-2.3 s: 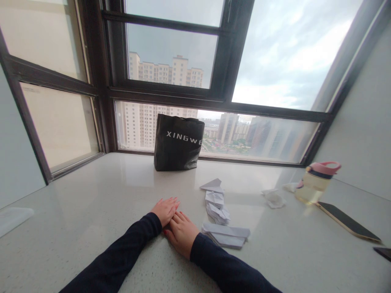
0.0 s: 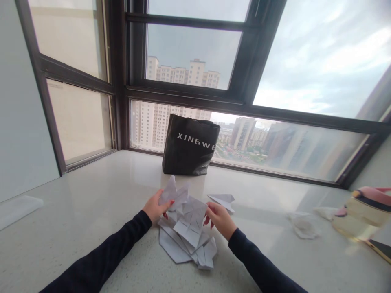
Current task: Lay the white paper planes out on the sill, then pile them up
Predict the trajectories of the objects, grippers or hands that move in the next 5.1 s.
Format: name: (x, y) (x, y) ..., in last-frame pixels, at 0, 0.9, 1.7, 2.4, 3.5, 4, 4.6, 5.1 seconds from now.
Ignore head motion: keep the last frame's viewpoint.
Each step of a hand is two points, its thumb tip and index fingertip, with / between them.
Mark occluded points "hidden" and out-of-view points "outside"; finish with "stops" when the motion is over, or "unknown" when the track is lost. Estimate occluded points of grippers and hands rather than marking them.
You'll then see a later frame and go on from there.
bunch of white paper planes: (186, 226) (192, 229) (178, 242) (174, 238) (181, 239) (189, 243) (176, 216) (176, 216)
left hand: (173, 203)/(171, 197) (185, 233)/(187, 204) (162, 189)/(164, 183) (182, 220)/(181, 199) unknown
right hand: (203, 206)/(200, 215) (198, 206)/(193, 207) (194, 254)/(182, 228) (183, 252)/(182, 210) (189, 227)/(194, 205) (197, 211)/(195, 196) (197, 282)/(181, 220) (187, 240)/(178, 212)

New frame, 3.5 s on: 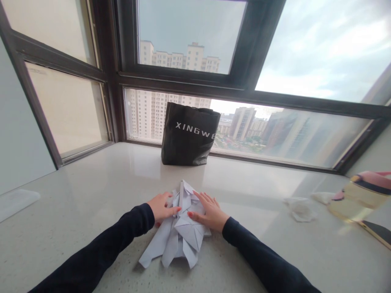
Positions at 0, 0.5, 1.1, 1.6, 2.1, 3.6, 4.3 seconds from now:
bunch of white paper planes: (181, 226) (189, 229) (175, 205) (175, 205) (175, 205) (181, 207) (184, 207)
right hand: (190, 215)/(194, 193) (197, 199)/(195, 185) (198, 265)/(181, 209) (187, 227)/(178, 201) (197, 185)/(193, 184) (183, 211)/(184, 187) (204, 212)/(205, 188)

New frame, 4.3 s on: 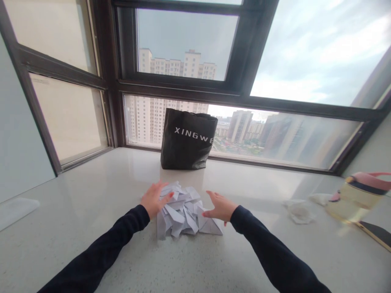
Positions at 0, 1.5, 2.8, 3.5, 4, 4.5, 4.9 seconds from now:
bunch of white paper planes: (185, 212) (152, 196) (128, 203) (133, 202) stops
left hand: (170, 196)/(167, 186) (175, 216)/(178, 208) (171, 203)/(173, 195) (187, 229)/(187, 210) (188, 228)/(186, 211) unknown
right hand: (205, 216)/(205, 192) (190, 196)/(180, 182) (186, 225)/(185, 207) stops

